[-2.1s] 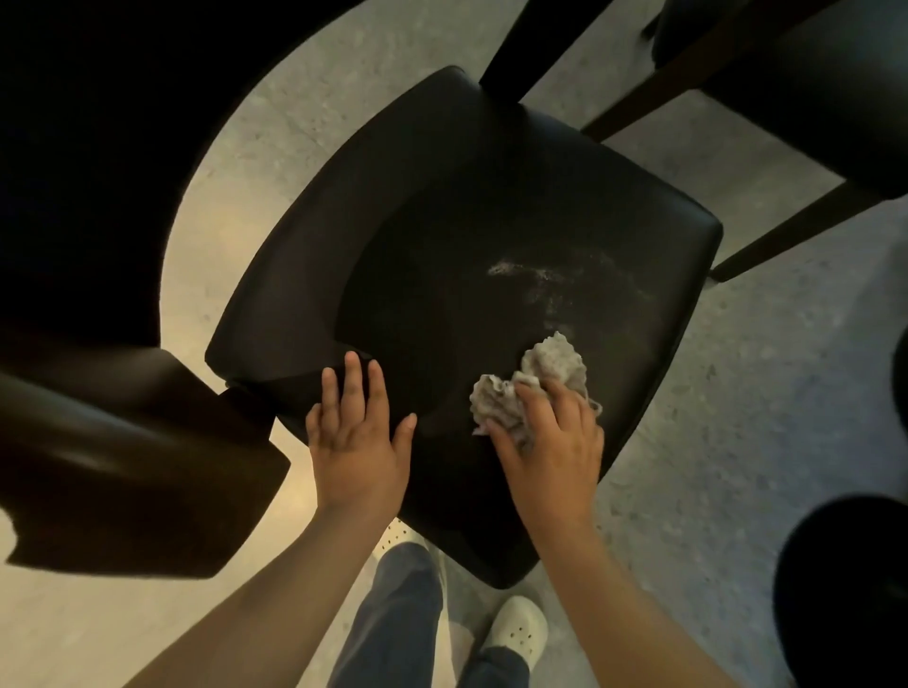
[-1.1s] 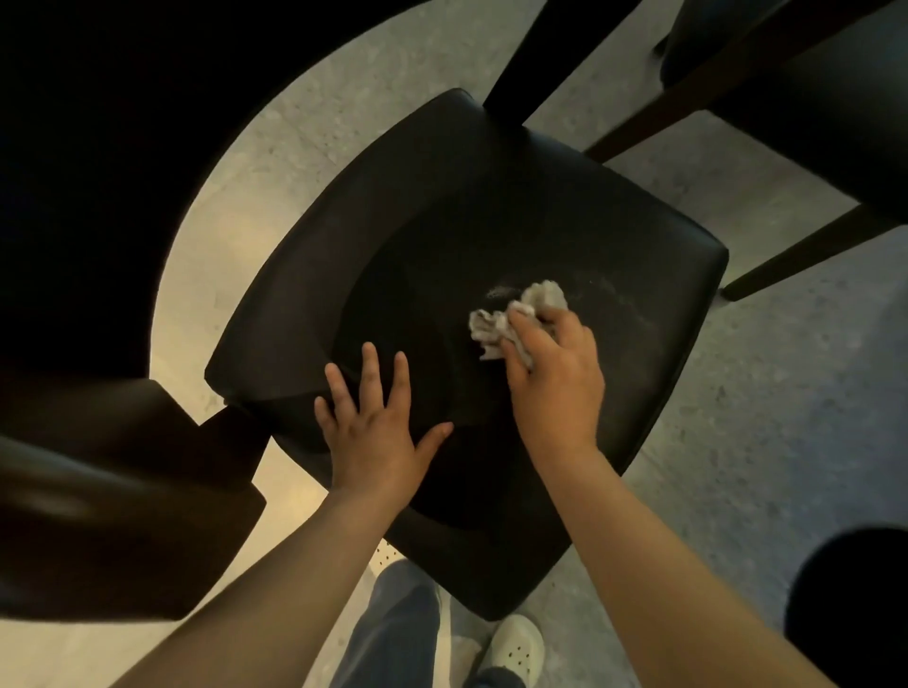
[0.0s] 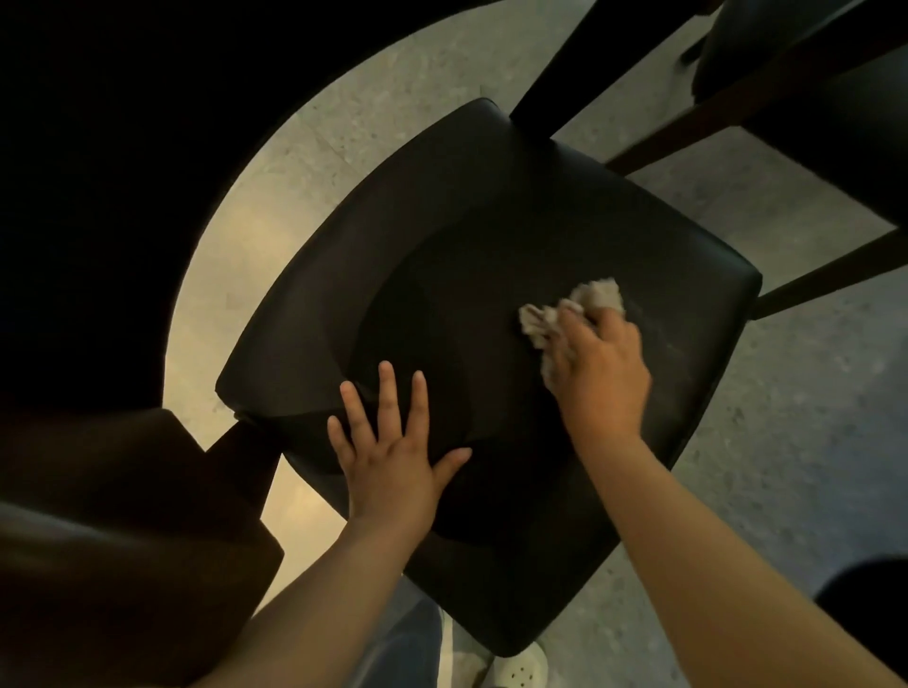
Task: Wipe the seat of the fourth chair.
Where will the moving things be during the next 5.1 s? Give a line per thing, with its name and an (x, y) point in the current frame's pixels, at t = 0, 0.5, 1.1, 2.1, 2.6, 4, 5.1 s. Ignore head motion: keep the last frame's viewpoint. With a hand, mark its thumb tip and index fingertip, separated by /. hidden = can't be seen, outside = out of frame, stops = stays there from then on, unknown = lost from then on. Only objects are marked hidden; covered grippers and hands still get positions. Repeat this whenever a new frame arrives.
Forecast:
small grey cloth: (570, 319) (543, 319) (622, 377) (592, 328) (662, 368) (729, 419) (701, 454)
left hand: (468, 446)/(413, 370) (468, 445)/(413, 369) (468, 445)/(413, 371) (521, 432)/(466, 332) (521, 432)/(466, 334) (524, 431)/(465, 333) (545, 462)/(527, 362)
right hand: (558, 340)/(565, 303) (532, 354)/(536, 309) (609, 398)/(625, 362) (581, 363)/(589, 315) (652, 379)/(671, 345) (743, 413)/(763, 397) (715, 452)/(726, 446)

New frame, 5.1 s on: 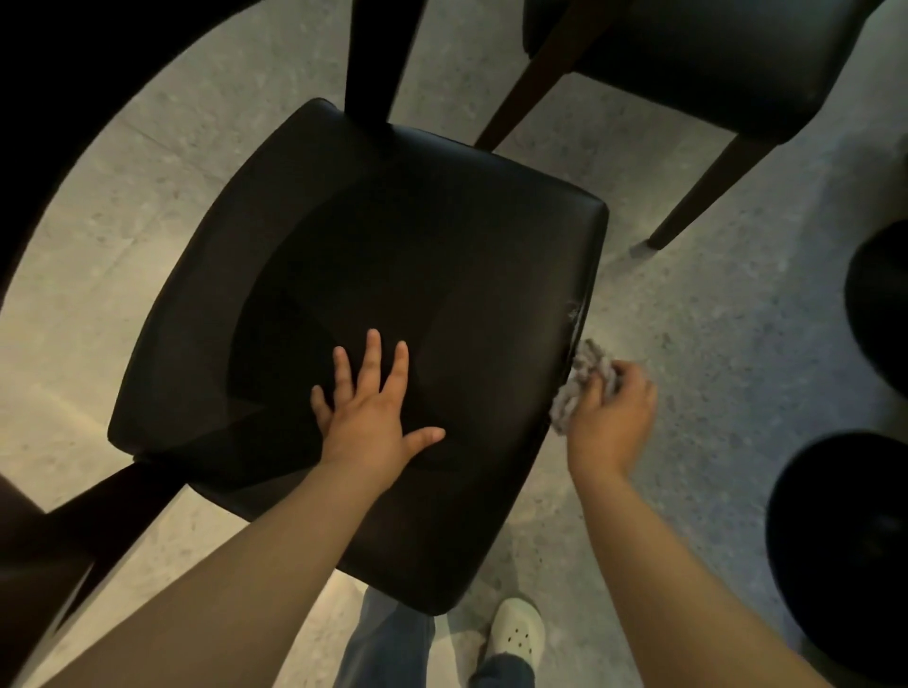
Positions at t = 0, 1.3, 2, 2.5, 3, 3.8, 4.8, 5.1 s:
small grey cloth: (585, 380) (580, 291) (630, 285) (584, 219) (587, 345) (605, 255) (571, 366) (581, 291)
left hand: (438, 425)/(399, 336) (441, 424)/(399, 337) (502, 353)/(459, 258) stops
right hand: (594, 375)/(605, 367) (587, 300)/(603, 276) (636, 270)/(646, 259) (591, 210)/(593, 192) (595, 336)/(591, 320) (619, 237)/(619, 210) (574, 357)/(569, 341) (589, 279)/(586, 262)

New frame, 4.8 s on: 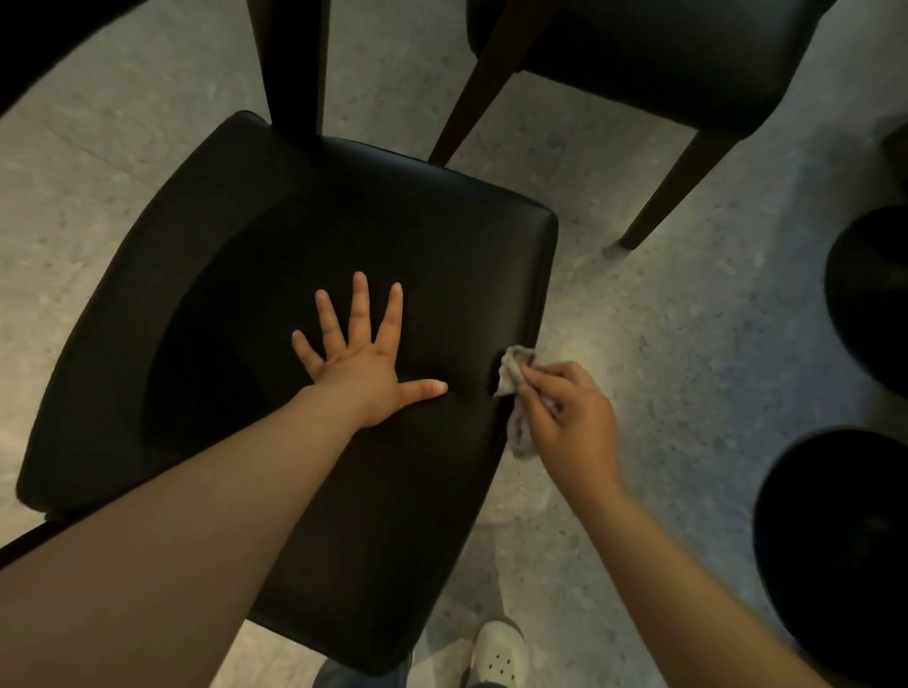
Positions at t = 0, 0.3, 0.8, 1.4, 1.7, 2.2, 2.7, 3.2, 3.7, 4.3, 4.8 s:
small grey cloth: (519, 393) (529, 310) (550, 377) (529, 393) (501, 449) (511, 397) (505, 426) (495, 432) (481, 457) (448, 495) (455, 498)
left hand: (445, 388)/(394, 284) (445, 387)/(395, 284) (429, 428)/(373, 340) (415, 471)/(355, 380) (415, 471)/(356, 380) (414, 472)/(356, 380) (414, 472)/(358, 380) (396, 507)/(339, 423) (349, 582)/(287, 504) (306, 635)/(261, 551) (292, 629)/(260, 550)
right hand: (522, 383)/(517, 365) (535, 297)/(533, 278) (559, 355)/(550, 339) (536, 377)/(529, 361) (503, 445)/(495, 417) (516, 388)/(516, 361) (514, 421)/(508, 388) (505, 426)/(511, 382) (488, 457)/(493, 410) (455, 517)/(459, 469) (457, 514)/(455, 476)

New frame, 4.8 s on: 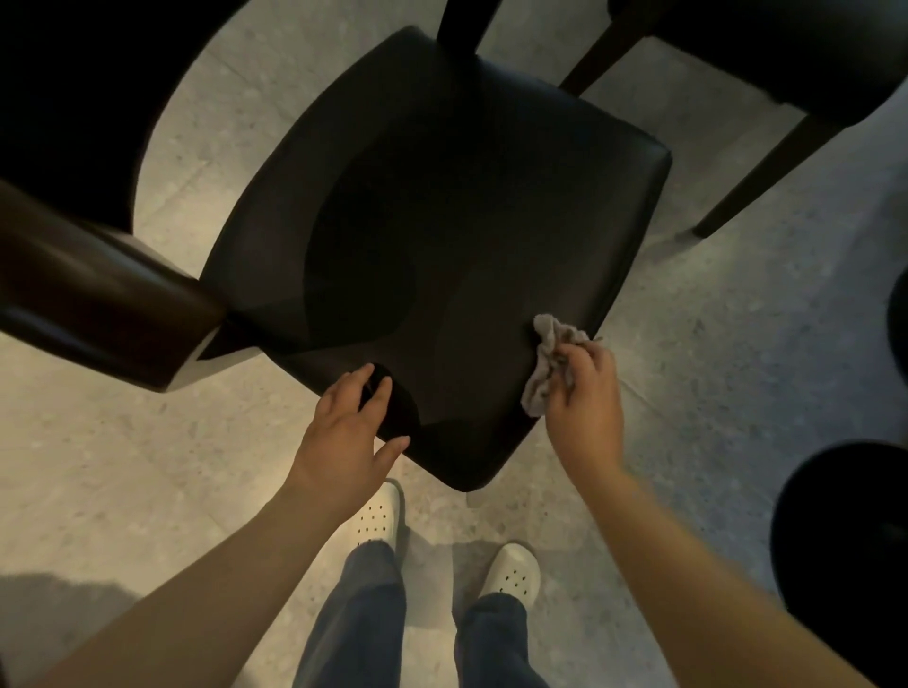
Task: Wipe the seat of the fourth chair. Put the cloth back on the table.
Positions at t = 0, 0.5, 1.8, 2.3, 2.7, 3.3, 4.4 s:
small grey cloth: (553, 359) (530, 308) (473, 472) outside hidden hidden hidden
left hand: (409, 427)/(387, 369) (394, 427)/(383, 370) (380, 456)/(376, 391) (785, 407)/(754, 138) unknown
right hand: (554, 370)/(555, 343) (534, 313)/(539, 287) (469, 497)/(491, 442) outside unknown

